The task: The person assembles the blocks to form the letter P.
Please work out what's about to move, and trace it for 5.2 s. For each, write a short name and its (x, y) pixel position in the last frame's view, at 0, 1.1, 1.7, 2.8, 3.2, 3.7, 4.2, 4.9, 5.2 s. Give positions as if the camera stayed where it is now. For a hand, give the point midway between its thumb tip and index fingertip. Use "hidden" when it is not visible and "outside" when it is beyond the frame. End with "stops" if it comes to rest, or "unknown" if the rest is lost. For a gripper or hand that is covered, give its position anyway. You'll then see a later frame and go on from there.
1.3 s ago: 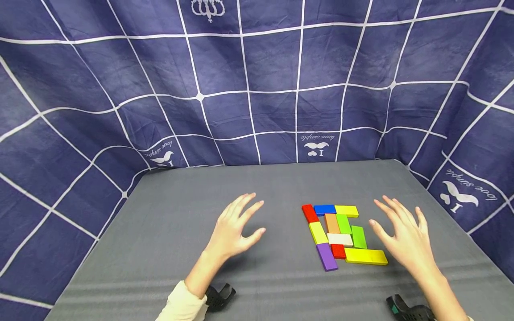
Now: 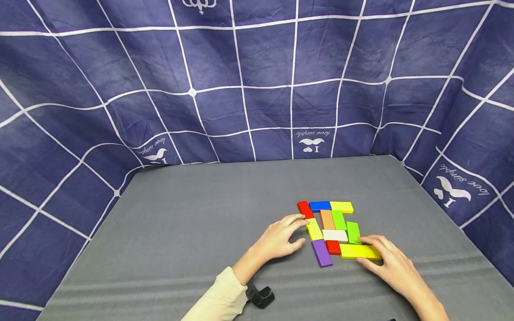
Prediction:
short yellow block: (314, 229) (310, 233) (298, 233) (252, 216) (252, 219) (254, 220) (263, 221) stops
long yellow block: (361, 251) (360, 255) (361, 255) (338, 246) (308, 245) (283, 251) (277, 249) (272, 251) (272, 251)
left hand: (306, 234) (313, 238) (297, 236) (248, 221) (254, 226) (258, 232) (267, 240) stops
right hand: (358, 253) (359, 258) (361, 260) (344, 253) (310, 253) (282, 258) (274, 257) stops

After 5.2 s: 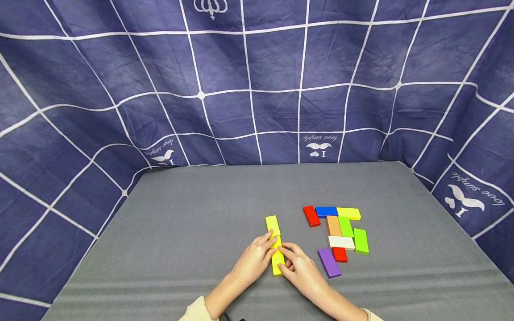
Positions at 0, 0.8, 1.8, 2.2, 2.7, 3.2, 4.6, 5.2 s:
red block: (312, 216) (312, 216) (307, 215) (293, 219) (278, 206) (270, 208) stops
right hand: (275, 261) (280, 254) (306, 221) (292, 224) (277, 209) (268, 212) (272, 211) (310, 219)

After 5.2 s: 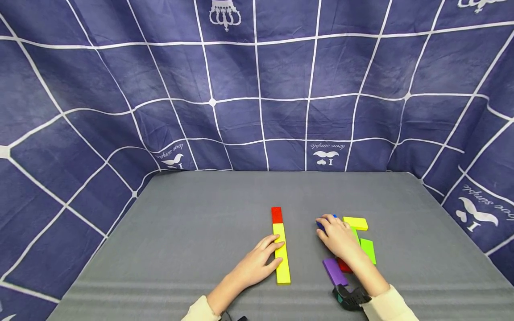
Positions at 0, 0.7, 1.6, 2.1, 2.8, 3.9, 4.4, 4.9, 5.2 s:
short yellow block: (279, 234) (279, 234) (279, 234) (279, 234) (279, 234) (286, 248) (287, 253) stops
long yellow block: (282, 264) (282, 264) (282, 264) (282, 264) (282, 264) (291, 283) (291, 289) stops
red block: (277, 215) (277, 215) (277, 215) (277, 215) (277, 215) (284, 227) stops
blue block: (326, 221) (306, 215) (288, 199) (277, 198) (275, 200) (282, 209) (284, 212) stops
left hand: (281, 255) (281, 254) (283, 256) (283, 257) (284, 258) (293, 273) (292, 269) stops
right hand: (316, 227) (301, 231) (286, 207) (275, 205) (275, 208) (281, 220) (282, 224) (291, 224) (316, 219)

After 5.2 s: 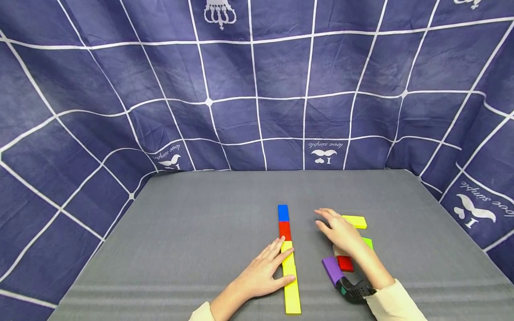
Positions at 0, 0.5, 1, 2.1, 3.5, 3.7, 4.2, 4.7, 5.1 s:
short yellow block: (288, 253) (288, 253) (288, 253) (288, 253) (288, 253) (288, 253) (288, 259) (287, 264) (288, 265)
long yellow block: (292, 290) (292, 290) (292, 290) (292, 290) (292, 290) (292, 290) (292, 296) (291, 300) (292, 301)
short yellow block: (354, 221) (352, 221) (343, 215) (296, 204) (282, 197) (282, 197) (282, 200) stops
purple block: (333, 270) (333, 270) (333, 270) (310, 259) (305, 250) stops
right hand: (315, 219) (353, 224) (342, 219) (295, 209) (281, 205) (280, 204) (281, 209) (282, 213) (281, 213)

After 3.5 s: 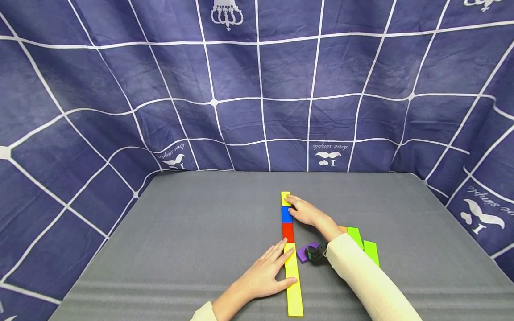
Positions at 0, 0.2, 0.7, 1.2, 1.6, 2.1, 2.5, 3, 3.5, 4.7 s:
short yellow block: (290, 255) (290, 255) (291, 261) (290, 266) stops
long yellow block: (294, 292) (294, 292) (295, 298) (294, 303) stops
purple block: (306, 253) (306, 253) (306, 253) (306, 253) (306, 253) (306, 253) (308, 253) (313, 242) (313, 222) (302, 205)
right hand: (285, 206) (283, 206) (284, 211) (285, 215) (285, 215) (295, 224) (305, 256) (311, 253) (311, 232) (301, 211)

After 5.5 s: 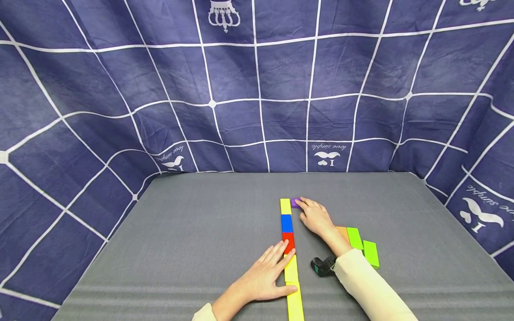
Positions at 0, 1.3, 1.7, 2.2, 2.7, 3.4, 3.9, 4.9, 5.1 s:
orange block: (343, 233) hidden hidden (342, 235) (334, 235) (326, 228) (325, 209) (318, 205) (318, 206)
right hand: (297, 209) (307, 215) (325, 231) (337, 250) (330, 251) (329, 235) (326, 218) (318, 212) (321, 213)

